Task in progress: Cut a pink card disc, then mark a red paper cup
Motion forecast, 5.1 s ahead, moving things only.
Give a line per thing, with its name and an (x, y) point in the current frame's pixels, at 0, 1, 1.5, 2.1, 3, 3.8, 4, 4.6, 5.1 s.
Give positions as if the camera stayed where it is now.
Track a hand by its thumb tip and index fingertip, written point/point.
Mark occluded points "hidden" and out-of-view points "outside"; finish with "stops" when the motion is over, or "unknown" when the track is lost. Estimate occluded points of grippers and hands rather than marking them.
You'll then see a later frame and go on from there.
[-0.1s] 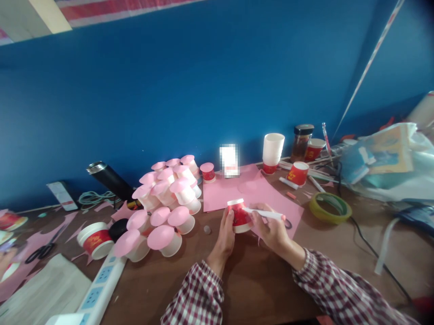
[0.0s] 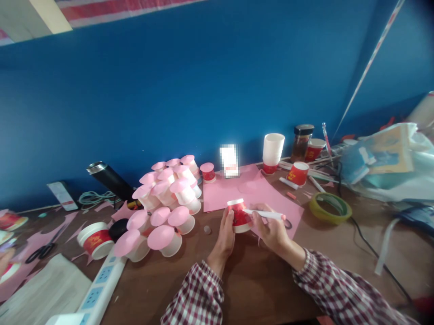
red paper cup: hidden hidden hidden (236, 214) (230, 208) (225, 207) (226, 208) (229, 210) (230, 211)
white marker with red end: (267, 214) (266, 214) (264, 217) (270, 212) (262, 219) (255, 225) (263, 224) stops
right hand: (254, 213)/(249, 210) (254, 212)/(250, 209) (253, 215)/(248, 212) (258, 211)/(254, 210) (254, 215)/(249, 205) (247, 224)/(241, 213) (254, 219)/(247, 210) (252, 222)/(251, 225) (251, 222)/(250, 226)

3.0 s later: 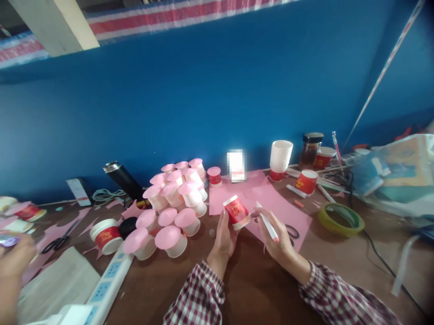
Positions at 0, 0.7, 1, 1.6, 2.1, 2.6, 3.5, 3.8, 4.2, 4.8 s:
white marker with red end: (269, 226) (261, 231) (270, 230) (269, 230) (268, 230) stops
right hand: (261, 221)/(256, 211) (253, 230)/(247, 219) (260, 225)/(254, 215) (259, 228)/(257, 231) stops

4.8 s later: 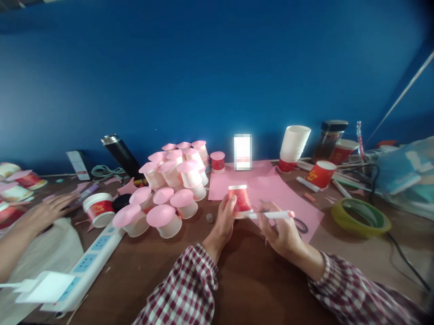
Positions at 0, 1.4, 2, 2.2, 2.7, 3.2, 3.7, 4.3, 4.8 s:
white marker with red end: (272, 215) (273, 213) (276, 211) (275, 211) (276, 210) (275, 210) (278, 208) (283, 206) (267, 214)
right hand: (260, 213)/(259, 218) (261, 212)/(261, 216) (264, 210)/(263, 214) (263, 210)/(263, 214) (263, 210)/(264, 213) (263, 210)/(263, 213) (266, 208)/(265, 211) (271, 203)/(268, 207) (257, 214)/(253, 207)

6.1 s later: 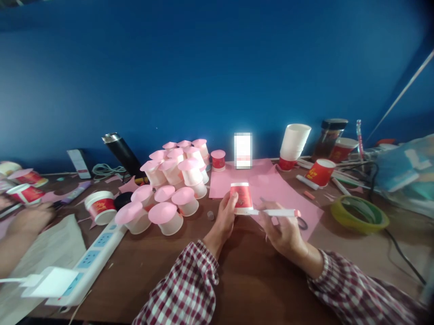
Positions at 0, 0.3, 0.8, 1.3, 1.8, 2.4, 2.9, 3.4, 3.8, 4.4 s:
white marker with red end: (276, 213) (273, 213) (272, 213) (274, 210) (273, 211) (275, 208) (274, 209) (276, 207) stops

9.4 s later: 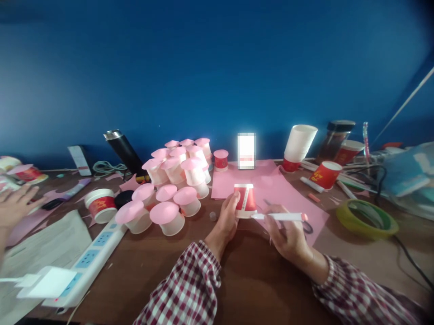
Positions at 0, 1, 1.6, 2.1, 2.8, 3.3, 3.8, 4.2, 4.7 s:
left hand: (239, 192)/(244, 195) (239, 192)/(246, 196) (239, 193)/(247, 196) (238, 193)/(245, 199) (245, 195)/(248, 197) stops

